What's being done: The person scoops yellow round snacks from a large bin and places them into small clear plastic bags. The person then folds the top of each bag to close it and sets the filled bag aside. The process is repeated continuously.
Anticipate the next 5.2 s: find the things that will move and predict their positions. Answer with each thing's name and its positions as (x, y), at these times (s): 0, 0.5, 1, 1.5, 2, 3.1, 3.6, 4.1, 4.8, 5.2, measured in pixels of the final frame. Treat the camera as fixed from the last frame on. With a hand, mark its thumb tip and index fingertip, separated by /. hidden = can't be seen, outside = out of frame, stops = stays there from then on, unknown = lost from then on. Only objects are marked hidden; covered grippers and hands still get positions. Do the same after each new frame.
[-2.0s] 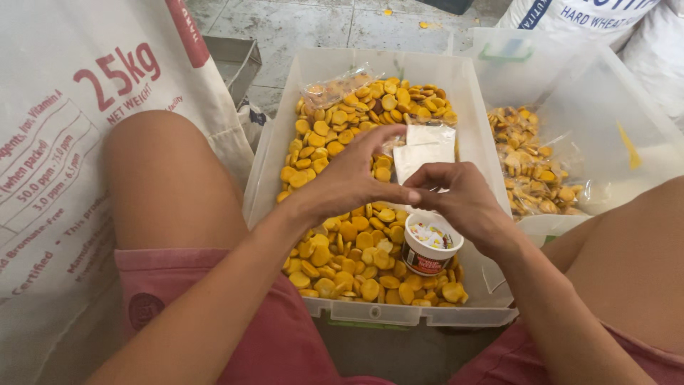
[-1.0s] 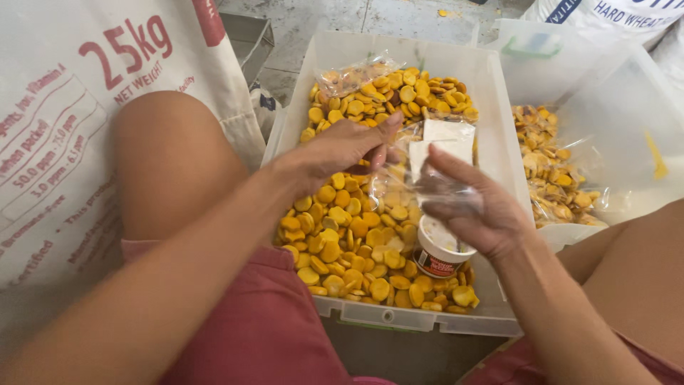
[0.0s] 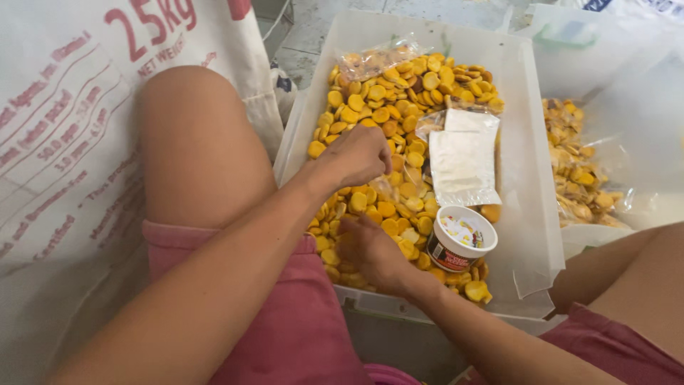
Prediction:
small clear plastic bag: (393, 182) (401, 174) (397, 184) (398, 187) (407, 205) (399, 188) (384, 182) (386, 189) (389, 191) (403, 207)
handful of yellow round snacks: hidden hidden (362, 256) (409, 228) (435, 195) (400, 191) hidden hidden hidden hidden
handful of yellow round snacks: hidden hidden hidden hidden hidden hidden hidden (369, 261) (435, 218) (445, 205)
left hand: (376, 163)/(387, 168) (378, 155)/(389, 160) (375, 162)/(387, 167) (373, 166)/(382, 171) (406, 194)/(421, 178) (392, 167)/(407, 163) (387, 155)/(402, 152) (387, 163)/(403, 161) (391, 164)/(407, 161) (409, 195)/(429, 181)
right hand: (340, 251)/(343, 232) (398, 229)/(386, 228) (348, 278)/(356, 243) (421, 209)/(396, 207) (461, 170)/(437, 175) (424, 172)/(429, 159) (361, 280)/(368, 252) (362, 285)/(361, 257) (450, 199)/(424, 203) (462, 179)/(434, 186)

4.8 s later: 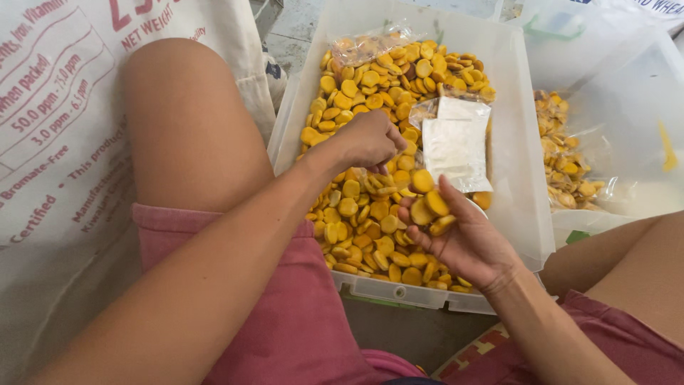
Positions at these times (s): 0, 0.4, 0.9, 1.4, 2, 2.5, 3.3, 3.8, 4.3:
small clear plastic bag: (383, 180) (397, 195) (408, 187) (407, 188) (411, 191) (413, 191) (415, 195) (416, 198) (408, 200)
handful of yellow round snacks: (430, 204) (440, 191) (410, 191) hidden hidden hidden hidden hidden hidden
small printed paper label: hidden hidden hidden hidden (476, 159) (437, 156) (443, 164) (445, 168) (478, 190)
left hand: (384, 153)/(400, 150) (403, 182)/(423, 168) (395, 170)/(425, 159) (398, 171)/(426, 163) (410, 175)/(434, 164) (421, 176)/(429, 177) (419, 180)/(441, 175) (416, 188)/(437, 180) (411, 184)/(437, 173)
right hand: (445, 185)/(418, 190) (456, 164)/(428, 173) (483, 173)/(475, 173) (447, 213)/(448, 206) (486, 160)/(487, 152) (440, 158)/(448, 158) (449, 159)/(450, 163) (450, 162)/(449, 168) (470, 192)/(477, 195)

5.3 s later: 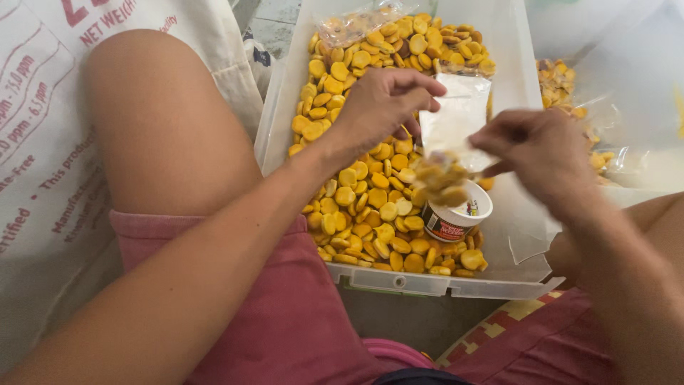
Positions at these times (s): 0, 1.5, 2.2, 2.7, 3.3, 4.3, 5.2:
small clear plastic bag: hidden (448, 142) (440, 146) (430, 148) (433, 131) (388, 134) (386, 147)
left hand: (425, 102)/(436, 102) (417, 104)/(415, 104) (444, 127)/(447, 116) (443, 119)/(440, 120) (418, 75)/(394, 123) (378, 110)/(390, 114) (367, 128)/(378, 133)
right hand: (481, 139)/(479, 140) (443, 137)/(449, 135) (471, 113)/(471, 112) (456, 123)/(458, 125) (454, 101)/(461, 116) (357, 232)/(356, 217) (385, 197)/(385, 203)

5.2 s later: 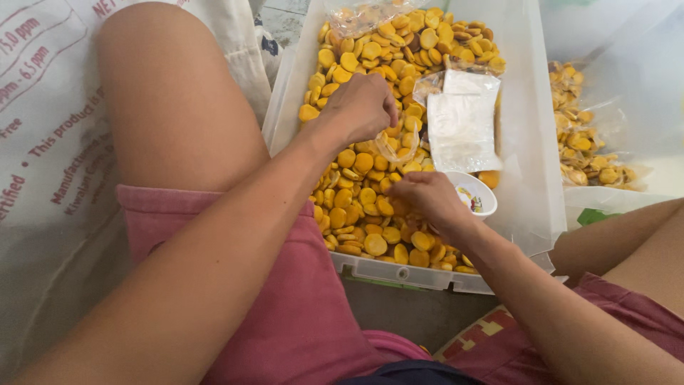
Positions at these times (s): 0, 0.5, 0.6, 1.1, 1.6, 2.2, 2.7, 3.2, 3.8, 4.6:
small clear plastic bag: (398, 139) (396, 142) (400, 138) (406, 176) (396, 136) (392, 138) (393, 140) (406, 163) (414, 162) (413, 170)
handful of yellow round snacks: hidden (387, 207) (402, 206) (433, 171) (389, 149) hidden hidden hidden hidden hidden
handful of yellow round snacks: hidden hidden hidden hidden hidden (336, 218) (407, 193) (439, 146) (435, 132) hidden
left hand: (379, 119)/(390, 125) (386, 116)/(391, 121) (386, 114)/(393, 120) (405, 172)/(425, 157) (382, 117)/(404, 108) (382, 113)/(402, 100) (385, 118)/(406, 102) (413, 148)/(430, 137) (413, 144)/(441, 128) (419, 145)/(446, 136)
right hand: (394, 190)/(394, 197) (390, 218)/(387, 201) (395, 214)/(397, 203) (468, 139)/(423, 164) (404, 169)/(397, 168) (327, 238)/(335, 203) (413, 165)/(388, 168) (454, 127)/(424, 133) (496, 85)/(472, 84) (436, 170)/(437, 146)

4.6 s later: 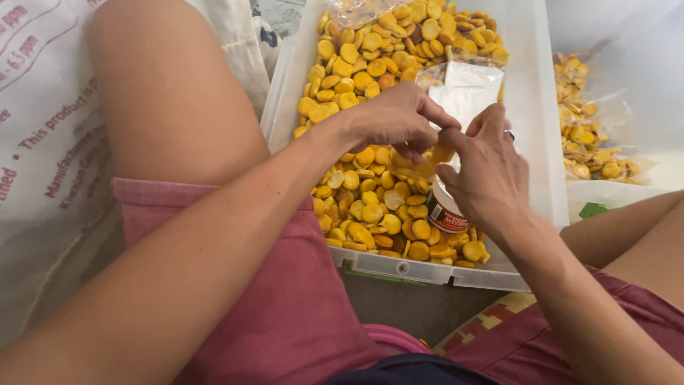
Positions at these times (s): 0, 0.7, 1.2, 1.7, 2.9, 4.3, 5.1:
small clear plastic bag: (419, 167) (414, 186) (398, 196) (392, 196) (400, 168) (418, 136) (604, 140)
small printed paper label: hidden hidden hidden hidden (454, 184) (422, 155) hidden
left hand: (426, 142)/(453, 132) (432, 161)/(457, 157) (416, 173)/(425, 158) (410, 163)/(412, 162) (409, 134)/(419, 138) (448, 84)/(455, 85) (431, 106)/(437, 106)
right hand: (442, 167)/(444, 143) (408, 191)/(425, 181) (399, 211)/(402, 187) (406, 194)/(417, 203) (460, 186)/(462, 185) (460, 130)/(464, 123) (634, 87)/(632, 87)

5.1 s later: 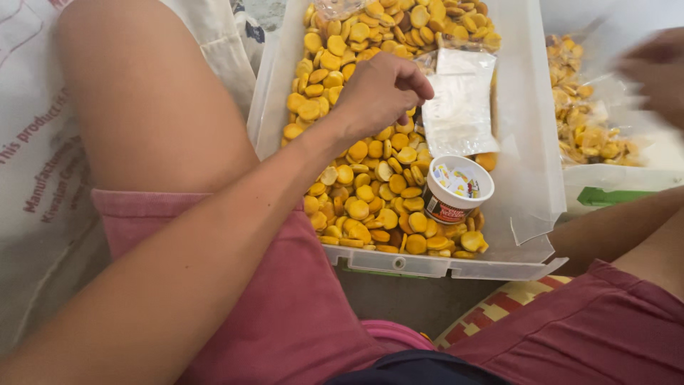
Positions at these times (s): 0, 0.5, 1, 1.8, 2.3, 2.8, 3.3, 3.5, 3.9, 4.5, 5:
small clear plastic bag: hidden (451, 120) (448, 109) (458, 125) (459, 136) (457, 133) (444, 142) (430, 157) (420, 182) (441, 151) (393, 62)
left hand: (421, 97)/(427, 96) (413, 100)/(421, 99) (420, 65)/(407, 63) (448, 78)/(447, 102) (458, 101)/(454, 105) (447, 118)/(469, 90) (455, 131)/(449, 127) (452, 111)/(447, 117) (457, 100)/(435, 124) (448, 27)/(423, 96) (365, 33)/(372, 35)
right hand: (628, 67)/(626, 67) (461, 141)/(467, 131) (453, 108)/(453, 103) (448, 113)/(453, 100) (448, 115)/(466, 76) (457, 108)/(445, 103) (455, 115)/(459, 131) (457, 120)/(460, 131) (467, 117)/(459, 125) (489, 58)/(483, 83) (372, 167)/(378, 156)

